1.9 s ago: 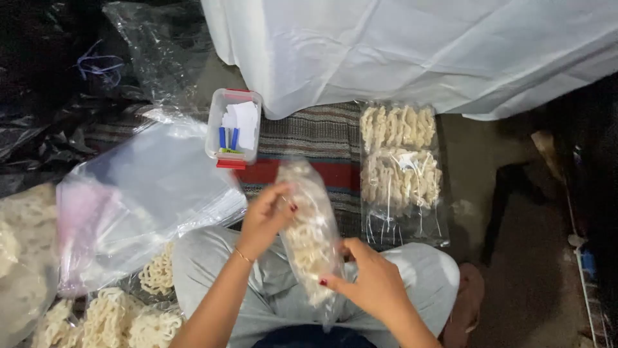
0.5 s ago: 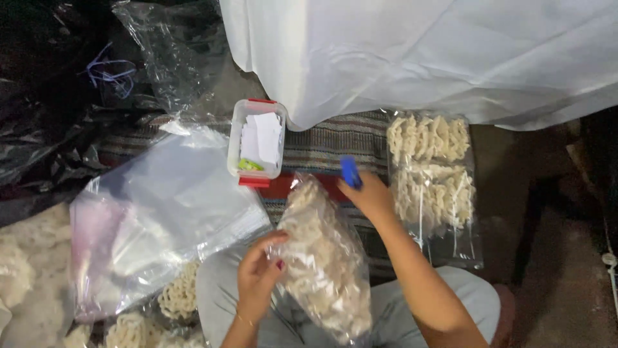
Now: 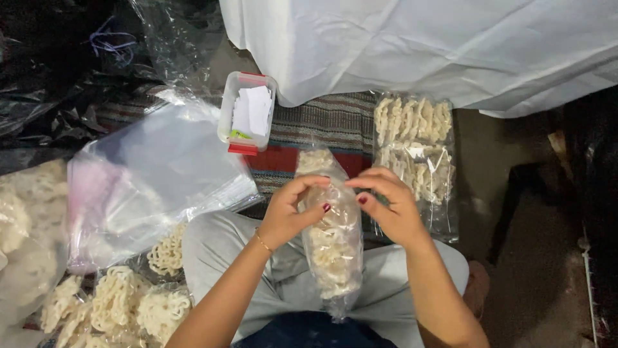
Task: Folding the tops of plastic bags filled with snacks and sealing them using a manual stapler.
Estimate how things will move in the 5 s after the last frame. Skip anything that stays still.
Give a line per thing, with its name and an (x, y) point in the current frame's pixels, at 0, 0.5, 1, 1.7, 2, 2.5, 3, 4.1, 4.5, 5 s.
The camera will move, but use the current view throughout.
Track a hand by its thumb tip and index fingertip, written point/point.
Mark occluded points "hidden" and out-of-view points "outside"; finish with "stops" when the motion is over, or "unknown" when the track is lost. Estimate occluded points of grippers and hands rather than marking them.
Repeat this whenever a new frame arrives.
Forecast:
blue stapler: hidden hidden hidden hidden hidden (348, 206) (391, 168) (374, 192) (371, 183) (369, 181)
left hand: (326, 209)/(327, 179) (344, 194)/(345, 198) (336, 203)/(340, 202) (334, 197)/(331, 169) (331, 205)/(335, 191) (322, 202)/(319, 202) (332, 209)/(331, 208) (342, 210)/(337, 206) (356, 219)/(342, 200) (326, 205)/(311, 195)
right hand: (357, 194)/(348, 184) (342, 214)/(343, 200) (343, 212)/(347, 200) (341, 201)/(339, 199) (343, 198)/(339, 196) (342, 216)/(351, 212) (397, 158)/(388, 150) (373, 204)/(371, 162) (367, 192)/(366, 155) (360, 181)/(364, 167)

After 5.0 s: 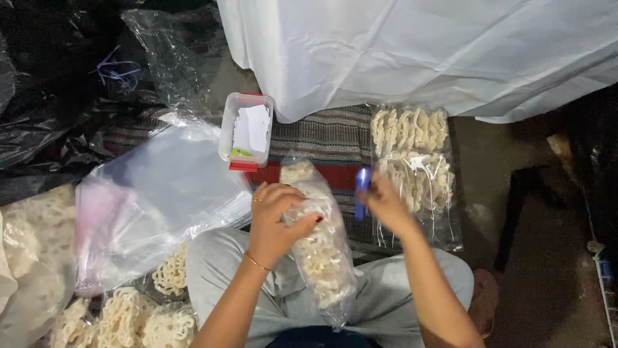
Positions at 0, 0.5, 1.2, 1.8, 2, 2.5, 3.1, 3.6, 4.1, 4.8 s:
clear plastic bag of crackers: (318, 240) (315, 225) (327, 235) (332, 240) (329, 241) (322, 240) (316, 238) (313, 240) stops
blue stapler: (362, 191) hidden hidden hidden hidden (344, 227) stops
left hand: (320, 217)/(306, 207) (269, 241)/(260, 231) (337, 256)/(324, 221) (357, 264)/(358, 231) (342, 255)/(342, 218) (327, 239)/(324, 207) (324, 226)/(318, 200) (321, 216)/(316, 211) (320, 222)/(319, 221) (321, 230)/(320, 221)
right hand: (355, 192)/(359, 177) (383, 254)/(356, 251) (356, 245)/(356, 211) (376, 194)/(369, 200) (359, 232)/(355, 223) (400, 155)/(383, 152) (326, 206)/(321, 207) (321, 224)/(321, 212) (319, 235)/(326, 231) (323, 226)/(319, 223)

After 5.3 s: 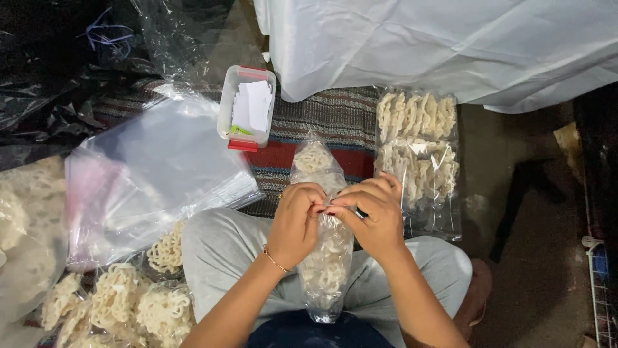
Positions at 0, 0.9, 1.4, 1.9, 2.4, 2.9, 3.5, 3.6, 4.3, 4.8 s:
clear plastic bag of crackers: (322, 228) (320, 225) (322, 228) (324, 227) (310, 225) (349, 231) (316, 150) (318, 149) (218, 106) (200, 125)
blue stapler: (360, 213) (359, 166) (351, 180) (352, 173) (356, 205) (356, 213) (356, 221) stops
left hand: (321, 203)/(321, 210) (310, 188)/(311, 196) (318, 189)/(315, 193) (338, 198)/(326, 184) (308, 207)/(303, 195) (346, 248)/(340, 254) (303, 172)/(276, 163) (299, 179)/(278, 178) (174, 158)/(174, 137) (156, 180)/(153, 158)
right hand: (328, 207)/(334, 202) (351, 166)/(356, 164) (340, 196)/(340, 167) (343, 190)/(344, 176) (347, 212)/(362, 199) (395, 226)/(383, 228) (353, 171)/(363, 171) (344, 178)/(354, 177) (255, 155)/(273, 138) (233, 178)/(254, 158)

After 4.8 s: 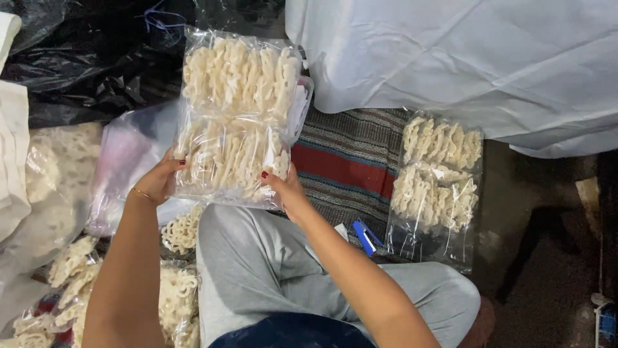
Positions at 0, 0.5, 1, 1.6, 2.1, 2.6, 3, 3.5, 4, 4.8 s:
clear plastic bag of crackers: (237, 118) (171, 139) (170, 142) (170, 142) (172, 138) (171, 134) (198, 134) (342, 184) (361, 174) hidden
clear plastic bag of crackers: (436, 186) (436, 186) (436, 186) (436, 186) (436, 186) (436, 186) (436, 186) (434, 184) (447, 196) (442, 222)
left hand: (185, 163)/(185, 142) (150, 142)/(109, 130) (221, 198)/(207, 181) (327, 263)/(320, 262) (179, 184)/(146, 204) (156, 176)/(157, 176) (167, 200)/(174, 192) (318, 217)/(317, 217) (346, 216)/(311, 216) (373, 219)/(361, 212)
right hand: (260, 173)/(280, 158) (337, 209)/(324, 200) (323, 258)/(324, 247) (330, 252)/(330, 243) (448, 241)/(452, 229) (459, 253)/(462, 247) (474, 229)/(475, 223) (462, 206)/(461, 208) (458, 250)/(477, 219) (485, 265)/(471, 267)

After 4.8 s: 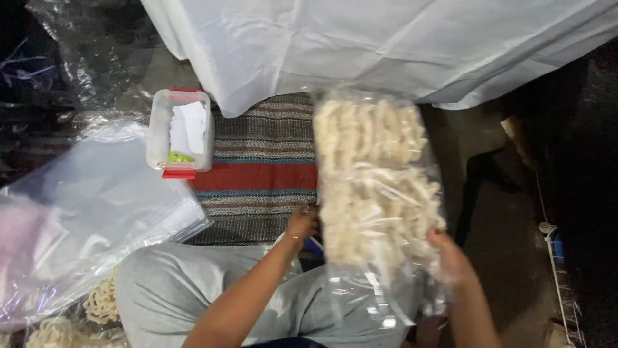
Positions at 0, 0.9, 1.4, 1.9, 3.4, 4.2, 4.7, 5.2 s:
clear plastic bag of crackers: (379, 198) (264, 184) (261, 225) (253, 211) (246, 271) (250, 231) stops
left hand: (317, 212)/(308, 207) (253, 277)/(230, 223) (158, 187)/(178, 170) (225, 294)/(224, 220) (219, 291)/(193, 232) (233, 276)/(229, 264) stops
right hand: (426, 229)/(416, 233) (311, 237)/(315, 211) (349, 175)/(341, 165) (334, 199)/(314, 171) (261, 281)/(224, 271) (196, 134)/(181, 134) (202, 129)/(198, 129) (202, 118)/(195, 117)

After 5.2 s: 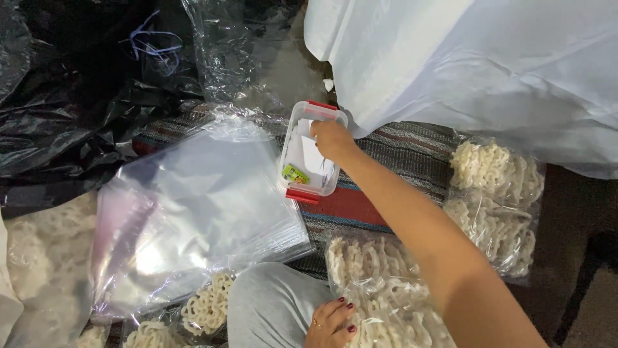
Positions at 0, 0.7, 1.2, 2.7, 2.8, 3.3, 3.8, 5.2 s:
clear plastic bag of crackers: (383, 293) (380, 293) (378, 294) (435, 325) (435, 328) outside outside outside
small white paper label: hidden hidden (322, 130) outside outside outside hidden hidden
left hand: (358, 343)/(355, 323) (360, 347)/(357, 325) (359, 345)/(357, 325) (392, 334)/(368, 272) (392, 339)/(366, 275) outside outside outside/(319, 325)
right hand: (322, 140)/(313, 136) (326, 145)/(318, 138) (320, 149)/(313, 147) outside outside outside outside outside

